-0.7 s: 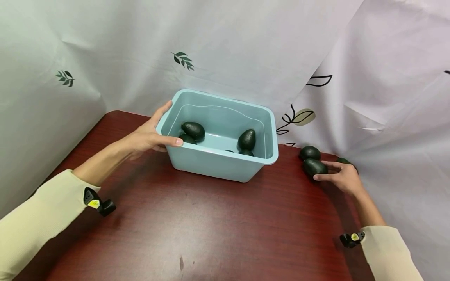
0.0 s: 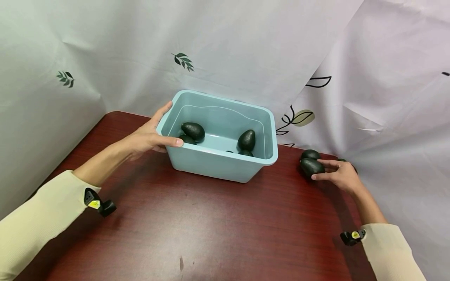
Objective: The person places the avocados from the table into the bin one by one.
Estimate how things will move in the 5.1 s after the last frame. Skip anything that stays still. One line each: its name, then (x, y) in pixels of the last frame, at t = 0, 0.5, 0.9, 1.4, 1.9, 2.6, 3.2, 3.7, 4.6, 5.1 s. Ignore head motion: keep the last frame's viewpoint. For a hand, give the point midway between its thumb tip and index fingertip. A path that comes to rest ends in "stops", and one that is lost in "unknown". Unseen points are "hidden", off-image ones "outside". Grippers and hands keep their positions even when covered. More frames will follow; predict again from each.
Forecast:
dark green avocado: (312, 167) (311, 169) (310, 168) (306, 170) (303, 172) (302, 162) (304, 150) (307, 142) (304, 125) (297, 121)
right hand: (314, 170) (313, 172) (312, 171) (310, 172) (305, 174) (304, 164) (306, 152) (309, 143) (307, 127) (300, 122)

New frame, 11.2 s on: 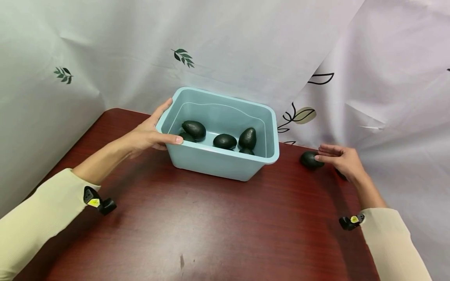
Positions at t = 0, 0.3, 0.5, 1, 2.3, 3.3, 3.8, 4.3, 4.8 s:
dark green avocado: (311, 160) (311, 160) (311, 160) (311, 160) (305, 154) (307, 141) (306, 134) (307, 123) (302, 113)
right hand: (317, 152) (318, 154) (317, 155) (315, 159) (308, 155) (311, 144) (312, 135) (314, 124) (309, 114)

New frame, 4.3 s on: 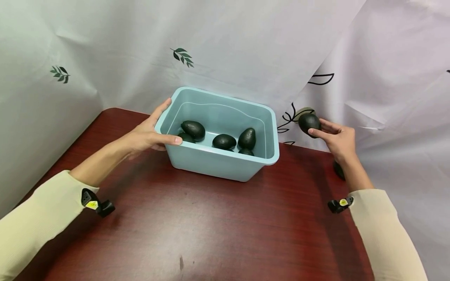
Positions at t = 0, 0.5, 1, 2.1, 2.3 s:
dark green avocado: (309, 124) (305, 114) (296, 109) (262, 101) (255, 102)
right hand: (314, 124) (309, 114) (300, 108) (264, 100) (258, 101)

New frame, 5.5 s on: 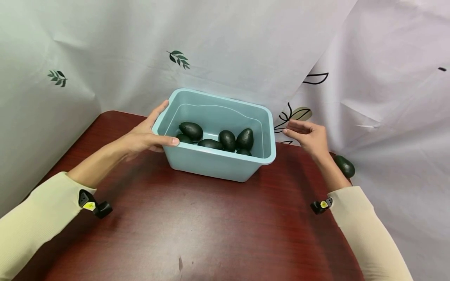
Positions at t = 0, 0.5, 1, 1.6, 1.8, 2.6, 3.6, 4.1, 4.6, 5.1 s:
dark green avocado: (345, 166) (345, 166) (345, 166) (345, 166) (345, 166) (340, 165) (333, 162) (325, 159) (321, 154) (316, 143)
right hand: (286, 126) (295, 133) (318, 139) (340, 144) (343, 145) (351, 152) (338, 160) (330, 160) (325, 156) (319, 145)

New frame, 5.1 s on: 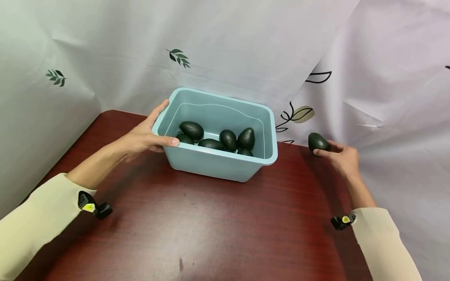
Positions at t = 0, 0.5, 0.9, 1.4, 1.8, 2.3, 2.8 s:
dark green avocado: (319, 144) (312, 133) (307, 127) (305, 119) (297, 111) (288, 101) (266, 102)
right hand: (321, 145) (313, 134) (308, 127) (306, 120) (299, 113) (289, 103) (267, 102)

